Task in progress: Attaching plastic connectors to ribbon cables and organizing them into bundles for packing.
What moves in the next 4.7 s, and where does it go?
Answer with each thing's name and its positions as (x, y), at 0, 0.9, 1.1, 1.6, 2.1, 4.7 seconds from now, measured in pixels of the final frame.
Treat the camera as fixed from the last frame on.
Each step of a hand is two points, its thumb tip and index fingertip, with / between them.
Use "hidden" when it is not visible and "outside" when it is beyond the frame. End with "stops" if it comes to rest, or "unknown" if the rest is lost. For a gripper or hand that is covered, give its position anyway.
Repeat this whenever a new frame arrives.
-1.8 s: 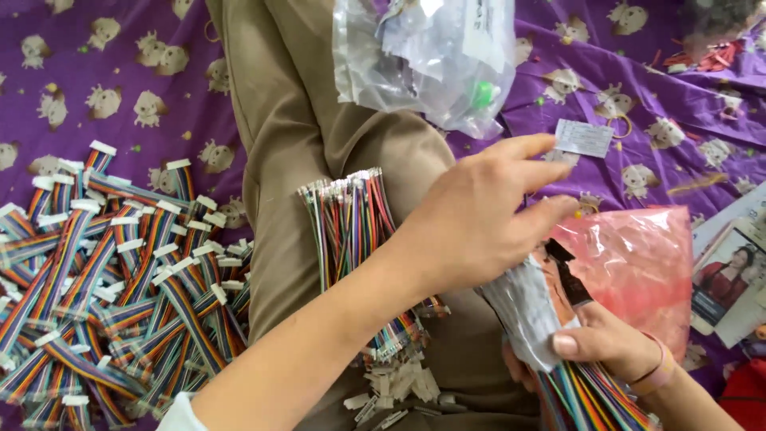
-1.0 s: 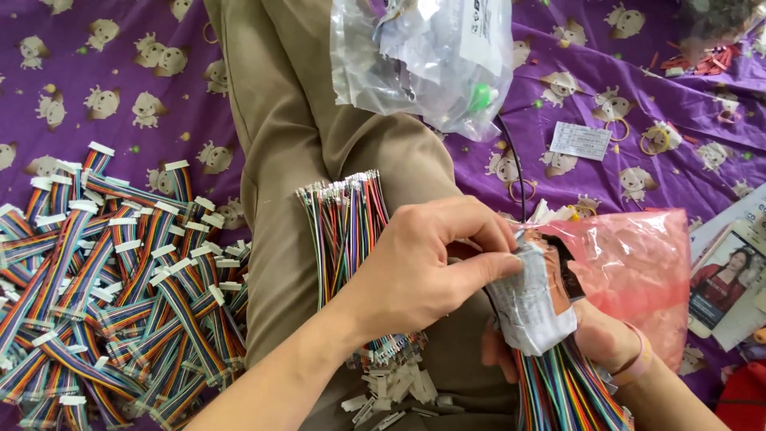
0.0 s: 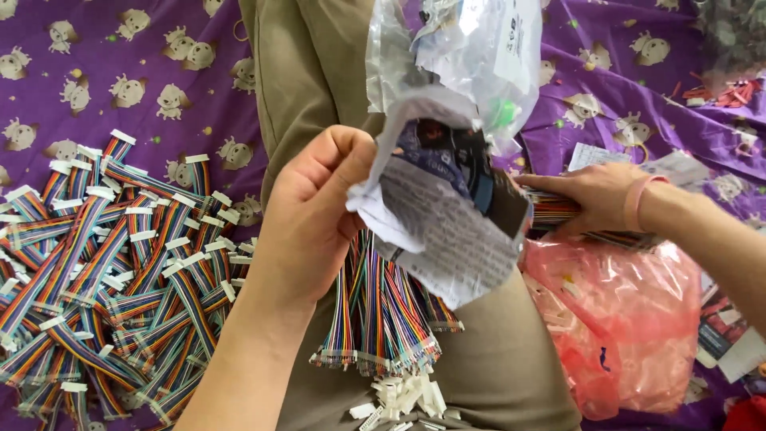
printed paper wrapper: (443, 201) (435, 215) (368, 59) (485, 34) (431, 40) (431, 40)
bundle of rainbow wires: (574, 210) (594, 185) stops
left hand: (364, 154)/(380, 159) (415, 196)/(410, 181) (330, 67)/(323, 37) (477, 77)/(479, 70) (322, 176)/(310, 215) (308, 404)/(330, 376)
right hand: (563, 239)/(526, 175) (507, 82)/(486, 21) (431, 43)/outside (491, 27)/outside (461, 222)/(446, 231) (439, 410)/(433, 385)

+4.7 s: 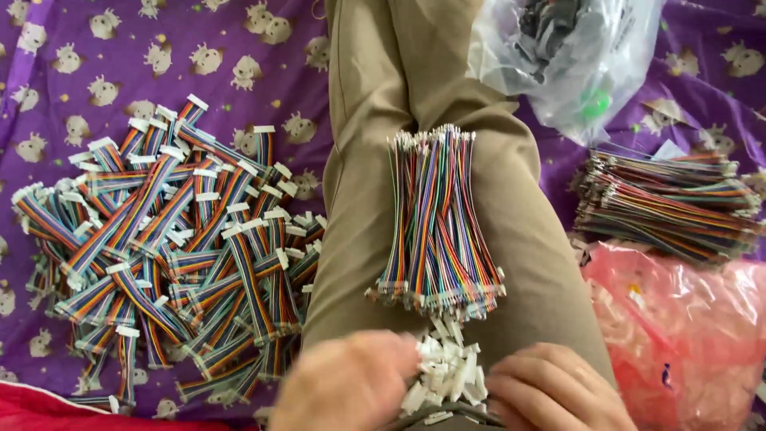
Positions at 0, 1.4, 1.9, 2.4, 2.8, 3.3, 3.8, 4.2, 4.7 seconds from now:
rainbow ribbon cable: hidden (384, 204) (419, 235) (439, 253) (447, 264) (465, 243) (421, 293) (437, 374) (433, 376)
handful of white plastic connectors: (445, 369) (469, 357) (495, 362) (524, 368) (534, 369) hidden hidden hidden hidden
left hand: (373, 369)/(390, 348) (388, 269)/(371, 249) (397, 310)/(387, 327) (454, 317)/(444, 329) (473, 340)/(490, 334) (460, 310)/(485, 311) (423, 265)/(454, 258) (482, 348)/(492, 361) (479, 343)/(491, 349)
right hand: (492, 399)/(490, 374) (472, 321)/(427, 322) (438, 299)/(426, 322) (487, 360)/(459, 377) (485, 363)/(465, 371) (475, 363)/(460, 369) (486, 384)/(454, 362) (493, 316)/(476, 312) (488, 316)/(472, 309)

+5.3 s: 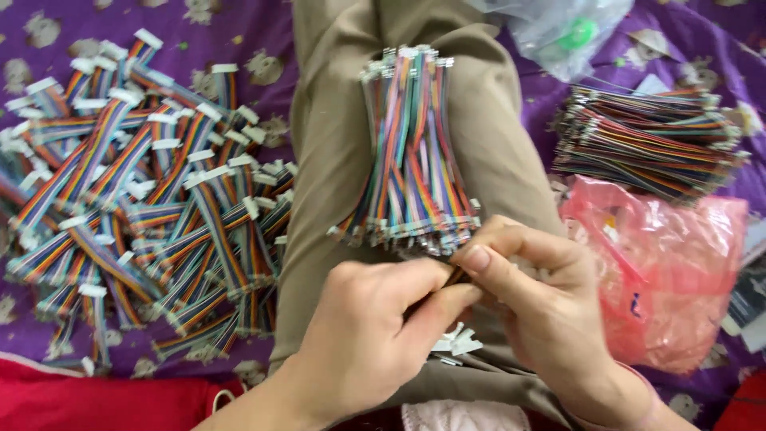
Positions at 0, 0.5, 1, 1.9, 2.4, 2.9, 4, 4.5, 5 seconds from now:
rainbow ribbon cable: (437, 290) (427, 296) (422, 290) (436, 314) (424, 312) (425, 307) (425, 298) stops
white plastic connector: hidden hidden hidden (476, 294) (476, 312) (470, 307) (468, 305) (463, 304) (461, 303)
left hand: (465, 299)/(456, 315) (468, 298)/(472, 313) (458, 294)/(460, 309) (461, 330)/(472, 340) (446, 331)/(450, 347) (440, 325)/(440, 342) (438, 317)/(432, 338) (436, 314)/(432, 334) (435, 311)/(428, 330)
right hand: (473, 259)/(462, 272) (487, 268)/(470, 275) (475, 288)/(462, 260) (495, 287)/(481, 292) (494, 321)/(469, 298) (486, 314)/(464, 295) (483, 313)/(461, 293) (475, 313)/(459, 294) (472, 310)/(458, 293)

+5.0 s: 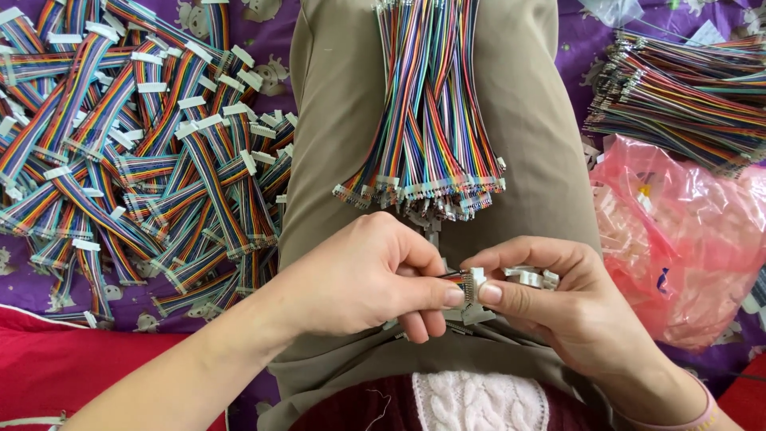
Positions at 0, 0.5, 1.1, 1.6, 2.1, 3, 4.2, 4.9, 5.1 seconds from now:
rainbow ribbon cable: (437, 283) (435, 285) (431, 272) (428, 268) (422, 282) (413, 278) (411, 274) (406, 283) (407, 282)
handful of white plastic connectors: (530, 278) (526, 279) (522, 274) (516, 273) (515, 289) (510, 284) (498, 276) stops
white plastic connector: (476, 285) (476, 289) (470, 272) (468, 263) (462, 287) (459, 279) (450, 270) (450, 277) (450, 277)
left hand: (451, 299)/(441, 320) (447, 304)/(437, 324) (449, 292)/(432, 319) (448, 286)/(433, 313) (435, 300)/(433, 323) (434, 293)/(420, 322) (428, 288)/(412, 293) (422, 298)/(403, 305) (422, 298)/(404, 312)
right hand: (488, 293)/(473, 274) (490, 293)/(474, 282) (481, 289)/(471, 270) (478, 276)/(466, 259) (470, 302)/(460, 286) (465, 299)/(456, 283) (462, 281)/(449, 265) (465, 289)/(452, 269) (465, 287)/(452, 269)

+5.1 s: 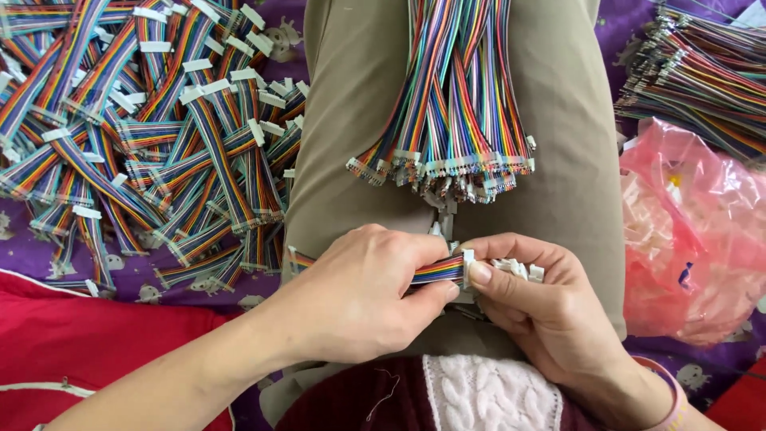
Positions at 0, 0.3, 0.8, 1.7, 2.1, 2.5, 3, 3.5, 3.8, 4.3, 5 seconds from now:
rainbow ribbon cable: (425, 271) (418, 269) (423, 266) (361, 273) (232, 148) stops
rainbow ribbon cable: hidden hidden hidden (405, 96) (386, 107) (432, 144) (435, 170) (446, 189) (425, 210) (412, 209) (448, 307)
handful of white plastic connectors: (517, 269) (521, 272) (520, 273) (518, 272) (517, 263) (502, 270) (532, 321) (531, 324) (519, 332) (506, 340) (606, 268)
white plastic connector: (468, 266) (469, 270) (469, 268) (403, 267) hidden hidden hidden hidden hidden hidden (288, 171)
left hand: (440, 288)/(419, 301) (445, 280)/(436, 289) (444, 272)/(438, 279) (354, 254)/(362, 259) (327, 173)/(327, 177) (380, 262)/(373, 257) (472, 307)/(502, 278) (477, 271)/(502, 266) (425, 171)/(457, 171) (377, 119)/(427, 115) (511, 292)/(511, 315)
right hand: (482, 277)/(468, 258) (486, 278)/(469, 259) (479, 279)/(467, 261) (480, 287)/(460, 274) (472, 255)/(439, 253) (436, 272)/(407, 273) (478, 327)/(456, 318) (479, 328)/(456, 313) (470, 333)/(453, 334) (449, 342)/(444, 350) (540, 261)/(506, 241)

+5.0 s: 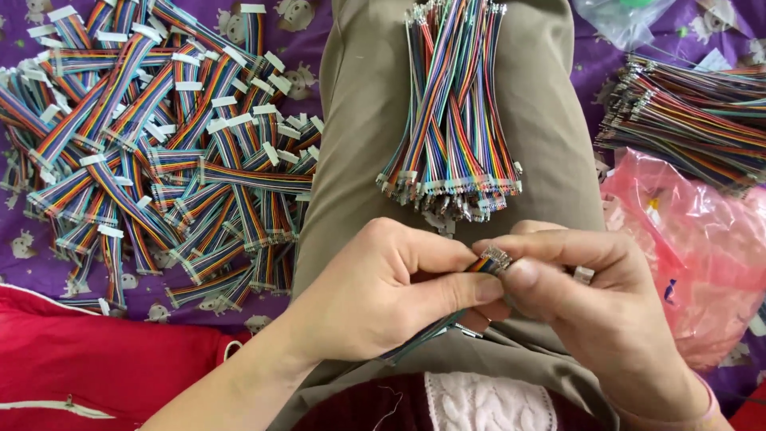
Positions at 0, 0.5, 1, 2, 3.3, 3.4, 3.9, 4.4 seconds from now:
rainbow ribbon cable: (443, 314) (471, 261) (471, 255) (470, 258) (446, 296) (450, 298) (463, 264) (469, 262)
handful of white plastic connectors: (574, 275) (563, 284) (555, 269) (551, 256) (551, 264) stops
left hand: (492, 291)/(495, 314) (476, 277)/(477, 285) (475, 270)/(478, 281) (486, 276)/(495, 291) (476, 278)/(494, 290) (480, 280)/(495, 292) (479, 278)/(487, 287) (477, 273)/(487, 274)
right hand: (520, 271)/(491, 254) (503, 275)/(499, 266) (503, 262)/(501, 260) (507, 254)/(496, 251) (505, 253)/(482, 255) (505, 255)/(492, 262) (498, 251)/(482, 249) (499, 255)/(486, 254)

